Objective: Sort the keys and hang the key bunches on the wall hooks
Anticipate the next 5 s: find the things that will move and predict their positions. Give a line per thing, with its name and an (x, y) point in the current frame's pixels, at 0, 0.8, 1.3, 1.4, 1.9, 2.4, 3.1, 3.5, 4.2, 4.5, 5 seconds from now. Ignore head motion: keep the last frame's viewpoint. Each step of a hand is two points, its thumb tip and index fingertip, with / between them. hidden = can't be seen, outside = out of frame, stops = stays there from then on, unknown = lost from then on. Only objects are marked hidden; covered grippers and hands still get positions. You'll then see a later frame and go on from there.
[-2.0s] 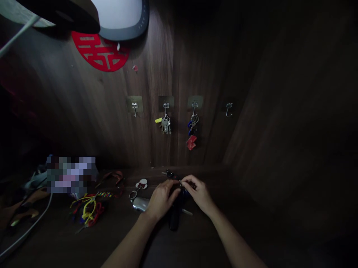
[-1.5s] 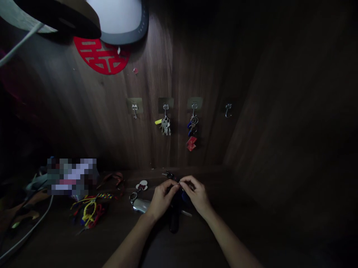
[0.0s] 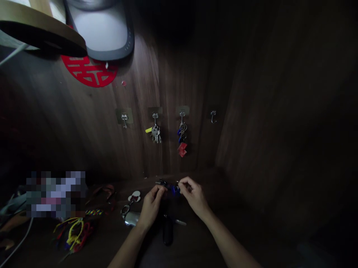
blue-headed key bunch: (176, 190) (186, 133) (184, 135) (184, 136) (182, 134) stops
black keys with metal clip: (163, 183) (163, 183) (163, 183) (163, 183) (163, 183) (163, 183) (161, 189) (160, 197) (160, 191) (160, 186) (166, 190)
left hand: (165, 188)/(167, 194) (170, 193)/(172, 196) (170, 194)/(171, 197) (170, 194)/(171, 197) (166, 193)/(167, 191) (145, 185)/(146, 179) (151, 188)/(154, 183) (155, 197)/(162, 188) (162, 193)/(162, 185) (160, 188)/(159, 178) (166, 196)/(168, 187)
right hand: (179, 183)/(180, 188) (188, 122)/(187, 126) (187, 128)/(186, 131) (187, 132)/(186, 134) (188, 165)/(186, 164) (179, 184)/(175, 183) (168, 196)/(160, 187) (172, 201)/(163, 200) (169, 192)/(165, 189) (170, 191)/(166, 191) (171, 184)/(166, 184)

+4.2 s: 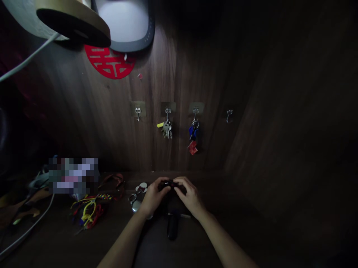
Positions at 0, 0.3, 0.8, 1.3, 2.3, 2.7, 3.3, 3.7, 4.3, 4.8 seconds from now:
black keys with metal clip: (170, 185) (170, 180) (175, 184) (177, 191) (204, 178) (225, 153) (231, 132) (227, 135) stops
left hand: (170, 188)/(170, 180) (169, 182)/(168, 173) (174, 191)/(176, 183) (175, 186)/(178, 181) (175, 184)/(174, 182) (177, 188)/(176, 185) (179, 187)/(177, 186) (179, 186)/(178, 186) (179, 187)/(177, 186) (163, 177)/(162, 175)
right hand: (177, 187)/(173, 184) (178, 187)/(174, 186) (179, 180)/(174, 179) (182, 180)/(181, 180) (204, 167)/(204, 169) (224, 142)/(225, 142) (229, 123)/(231, 123) (225, 126)/(227, 128) (220, 151)/(222, 149) (195, 174)/(194, 174)

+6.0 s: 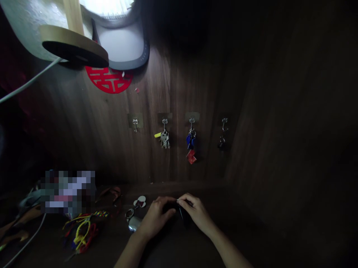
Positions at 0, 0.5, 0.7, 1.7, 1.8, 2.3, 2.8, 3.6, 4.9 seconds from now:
black fob with blue key: (181, 212) (179, 212) (177, 209) (176, 200) (177, 199) (175, 206) (175, 207) (207, 187) (225, 140)
left hand: (173, 210)/(177, 202) (174, 202)/(174, 208) (172, 198)/(170, 205) (171, 196)/(175, 201) (175, 202)/(177, 201) (176, 201)/(175, 208) (177, 203)/(178, 206) stops
right hand: (179, 200)/(177, 206) (176, 198)/(176, 202) (178, 197)/(174, 198) (180, 196)/(177, 194) (180, 195)/(178, 194) (180, 195)/(177, 195) (181, 198)/(178, 199) (210, 177)/(209, 179) (229, 130)/(228, 131)

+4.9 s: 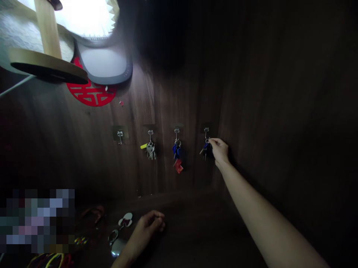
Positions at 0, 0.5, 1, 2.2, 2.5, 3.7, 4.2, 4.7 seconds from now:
silver fob keyring with white tags: (118, 241) (118, 241) (118, 241) (130, 248) (138, 250) (158, 215) (160, 213) (159, 208)
left hand: (164, 217)/(164, 218) (164, 219)/(165, 220) (163, 222)/(165, 223) (135, 209)/(137, 208) (139, 203)/(141, 200) (151, 221)/(155, 210) (155, 219)/(156, 205) (148, 204)/(150, 210)
right hand: (209, 139)/(209, 140) (212, 154)/(211, 150) (191, 183)/(190, 179) (163, 218)/(157, 222) (149, 240)/(140, 235) (165, 220)/(161, 210) (165, 215)/(162, 204) (166, 212)/(164, 201)

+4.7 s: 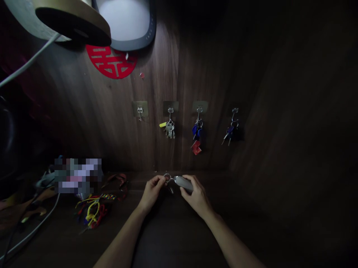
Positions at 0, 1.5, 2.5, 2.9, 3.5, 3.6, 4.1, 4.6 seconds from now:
silver fob keyring with white tags: (179, 182) (180, 194) (187, 189) (211, 167) (235, 135) (234, 135) (232, 139) (232, 139)
left hand: (167, 178)/(168, 183) (170, 178)/(174, 192) (174, 183)/(177, 185) (179, 189)/(179, 192) (179, 188)/(179, 192) (179, 188)/(179, 192) (178, 187)/(178, 192) (175, 186)/(177, 192)
right hand: (184, 187)/(182, 178) (181, 183)/(181, 187) (188, 177)/(186, 182) (218, 153)/(215, 156) (245, 117)/(242, 123) (242, 117)/(240, 123) (241, 128)/(241, 127) (209, 168)/(209, 164)

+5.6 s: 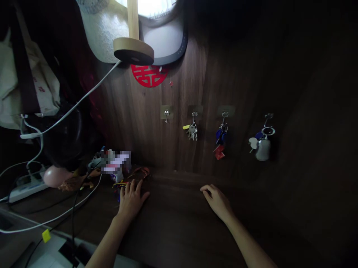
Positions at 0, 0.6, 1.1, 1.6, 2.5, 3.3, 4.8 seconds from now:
yellow and red cord bundle: (121, 196) (160, 191) (156, 187) (153, 189) stops
multicolour braided cord with key: (150, 185) (180, 186) (183, 182) (186, 182) stops
black strap keyring: hidden hidden (176, 192) (176, 192) (179, 195) (181, 197) (165, 128)
left hand: (147, 191)/(143, 180) (172, 194)/(178, 189) (155, 188)/(159, 187) (172, 199)/(172, 198) (180, 199)/(179, 186) (181, 196)/(180, 199) (164, 138)/(166, 139)
right hand: (205, 191)/(200, 193) (202, 192)/(195, 190) (191, 197)/(187, 197) (194, 195)/(190, 195) (184, 199)/(180, 199) (183, 196)/(183, 203) (199, 182)/(197, 189)

